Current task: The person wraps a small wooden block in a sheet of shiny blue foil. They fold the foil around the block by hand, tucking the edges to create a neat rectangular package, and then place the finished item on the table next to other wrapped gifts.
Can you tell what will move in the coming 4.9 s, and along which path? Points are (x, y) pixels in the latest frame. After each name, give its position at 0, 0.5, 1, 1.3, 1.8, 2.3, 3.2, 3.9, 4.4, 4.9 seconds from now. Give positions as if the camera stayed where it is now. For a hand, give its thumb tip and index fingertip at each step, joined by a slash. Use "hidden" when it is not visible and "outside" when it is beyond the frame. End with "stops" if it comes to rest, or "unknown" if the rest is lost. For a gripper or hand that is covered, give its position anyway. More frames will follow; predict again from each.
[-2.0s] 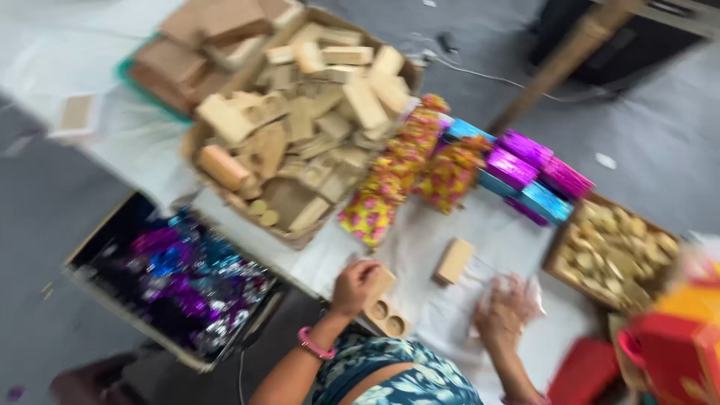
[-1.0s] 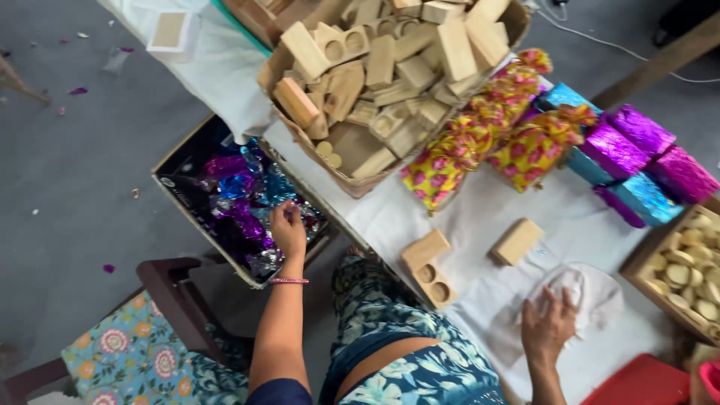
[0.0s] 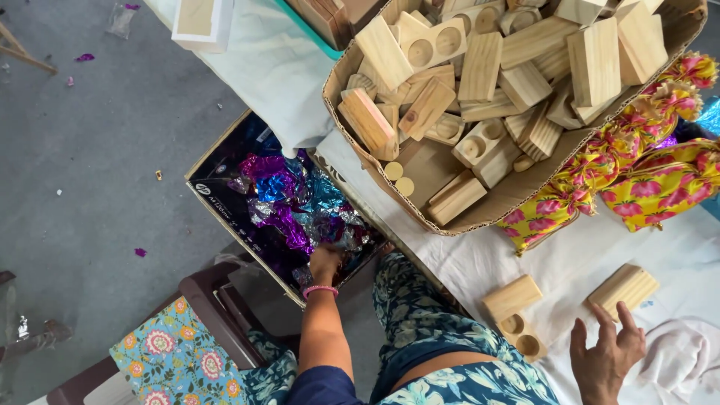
blue and silver foil sheet: (326, 196) (326, 196) (326, 196) (317, 196) (318, 189) (319, 204) outside (587, 382) (583, 379) (645, 402)
purple and orange foil bunch: (288, 228) (288, 228) (288, 228) (288, 228) (276, 215) (270, 197) (549, 363) (574, 351) (586, 333) outside
left hand: (344, 251)/(339, 250) (331, 224)/(322, 221) (329, 212)/(330, 209) (328, 216)/(305, 197) (312, 196)/(307, 194) (308, 210)/(304, 213) outside (518, 309)/(510, 276) (521, 291)/(558, 280) (550, 314)/(563, 311)
right hand: (576, 323)/(594, 310) (564, 337)/(579, 324) (554, 338)/(570, 323) (564, 351)/(578, 334) (560, 354)/(574, 338) (567, 363)/(580, 348) (608, 363)/(588, 326) (622, 360)/(633, 347) (580, 379)/(586, 371) outside

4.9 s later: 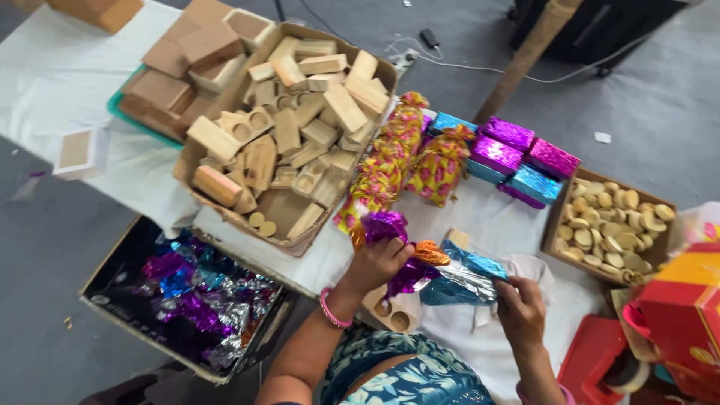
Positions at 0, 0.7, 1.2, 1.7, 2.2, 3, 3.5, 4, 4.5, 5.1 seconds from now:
blue and silver foil sheet: (464, 278) (494, 278) (488, 290) (487, 302) (480, 287) (414, 301) (428, 309) (466, 274) (437, 281) (435, 272)
small striped wooden block: (458, 239) (458, 239) (458, 239) (458, 239) (458, 239) (449, 249) (495, 250) (476, 261) (447, 281) (444, 279)
purple and orange foil bunch: (394, 247) (266, 200) (260, 197) (264, 214) stops
pale rectangular wooden block: (305, 222) (305, 222) (301, 205) (269, 202) stops
left hand: (396, 253)/(402, 246) (286, 204)/(288, 193) (309, 208)/(296, 206) (261, 198)/(255, 187) (439, 286)/(441, 232) (413, 270)/(417, 273) (432, 294)/(443, 295) (460, 252)/(466, 231) (414, 248)/(426, 246) (409, 243)/(423, 239)
right hand: (505, 290)/(499, 283) (533, 287)/(534, 274) (522, 295)/(522, 282) (522, 303)/(518, 285) (496, 269)/(489, 255) (432, 269)/(442, 244) (481, 252)/(505, 239) (470, 281)/(484, 246) (474, 273)/(472, 267) (441, 287)/(455, 272)

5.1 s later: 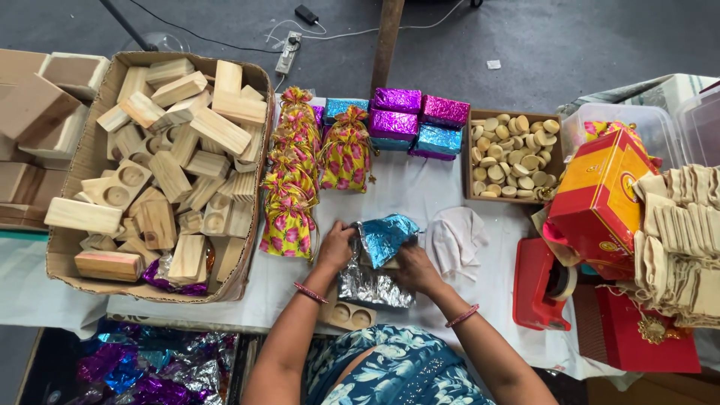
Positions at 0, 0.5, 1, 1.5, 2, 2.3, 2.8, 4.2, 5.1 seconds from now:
blue and silver foil sheet: (379, 261) (382, 238) (384, 235) (389, 232) (382, 232) (375, 234) (375, 235) (377, 237) (380, 245)
small striped wooden block: (388, 264) (387, 256) (387, 256) (401, 252) (394, 253) (390, 254) (390, 254) (384, 258) (384, 269)
left hand: (346, 242)/(358, 233) (356, 244)/(353, 212) (352, 231)/(365, 209) (364, 238)/(357, 205) (344, 233)/(348, 205) (372, 239)/(373, 229) (368, 252)/(350, 212) (364, 261)/(354, 212) (376, 262)/(358, 220)
right hand: (388, 273)/(397, 254) (406, 260)/(408, 239) (425, 241)/(420, 235) (403, 266)/(403, 236) (400, 241)/(408, 227) (391, 232)/(390, 223) (385, 228)/(388, 215) (393, 272)/(386, 242) (373, 245)/(368, 243)

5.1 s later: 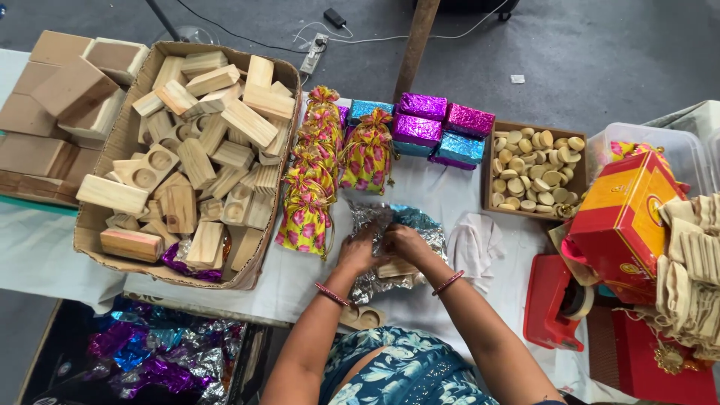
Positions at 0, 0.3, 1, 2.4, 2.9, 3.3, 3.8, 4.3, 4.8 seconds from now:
blue and silver foil sheet: (394, 245) (395, 247) (392, 242) (399, 243) (405, 247) (403, 245) (403, 237) (406, 239) (404, 228)
left hand: (389, 262)/(373, 218) (389, 262)/(373, 219) (391, 262)/(379, 224) (388, 240)/(389, 227) (388, 241)/(389, 235) (386, 241)/(388, 233) (391, 242)/(390, 230) (379, 250)/(373, 249) (395, 262)/(402, 253)
right hand: (386, 244)/(382, 242) (386, 244)/(386, 242) (390, 269)/(395, 249) (430, 255)/(429, 251) (443, 246)/(442, 241) (410, 287)/(411, 271) (416, 265)/(414, 244) (412, 273)/(408, 244) (436, 260)/(430, 243)

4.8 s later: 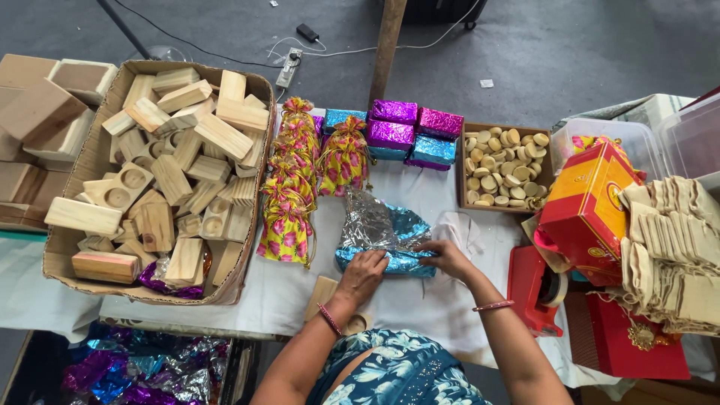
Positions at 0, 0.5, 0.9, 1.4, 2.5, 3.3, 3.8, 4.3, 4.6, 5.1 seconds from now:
blue and silver foil sheet: (386, 236) (379, 250) (375, 248) (388, 258) (397, 250) (394, 261) (389, 254) stops
left hand: (379, 270)/(386, 260) (382, 274)/(379, 256) (388, 269)/(388, 255) (382, 283)/(383, 260) (391, 262)/(388, 256) (383, 261)/(377, 252) (383, 258)/(381, 257) (379, 245)/(377, 245) (381, 252)/(378, 254) (382, 251)/(375, 249)
right hand: (419, 265)/(412, 249) (402, 276)/(403, 268) (401, 276)/(396, 253) (400, 257)/(407, 220) (421, 238)/(426, 232) (425, 258)/(424, 253) (402, 259)/(410, 244) (381, 285)/(375, 259) (380, 288)/(374, 261) (387, 293)/(384, 260)

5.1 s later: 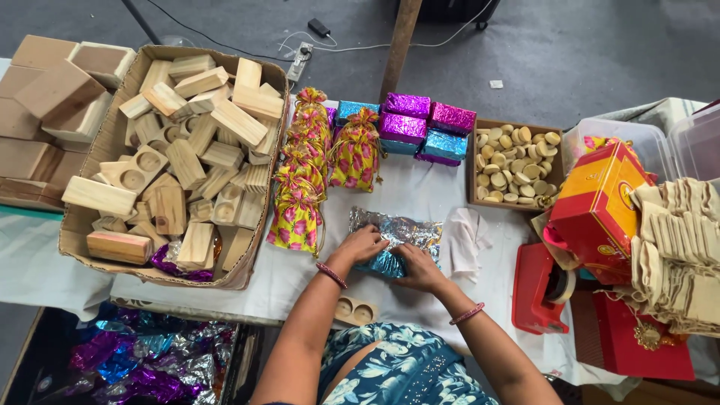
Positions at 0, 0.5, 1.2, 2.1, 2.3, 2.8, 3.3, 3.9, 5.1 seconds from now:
left hand: (389, 242)/(382, 240) (390, 260)/(385, 237) (370, 265)/(382, 240) (342, 235)/(344, 224) (387, 259)/(384, 246) (391, 251)/(388, 247) (396, 257)/(389, 248) (391, 263)/(397, 252) (395, 269)/(381, 219)
right hand: (394, 283)/(392, 251) (403, 273)/(401, 247) (404, 275)/(402, 244) (402, 277)/(398, 246) (398, 276)/(400, 246) (400, 260)/(404, 250) (417, 238)/(417, 231) (411, 201)/(413, 199) (391, 248)/(381, 239)

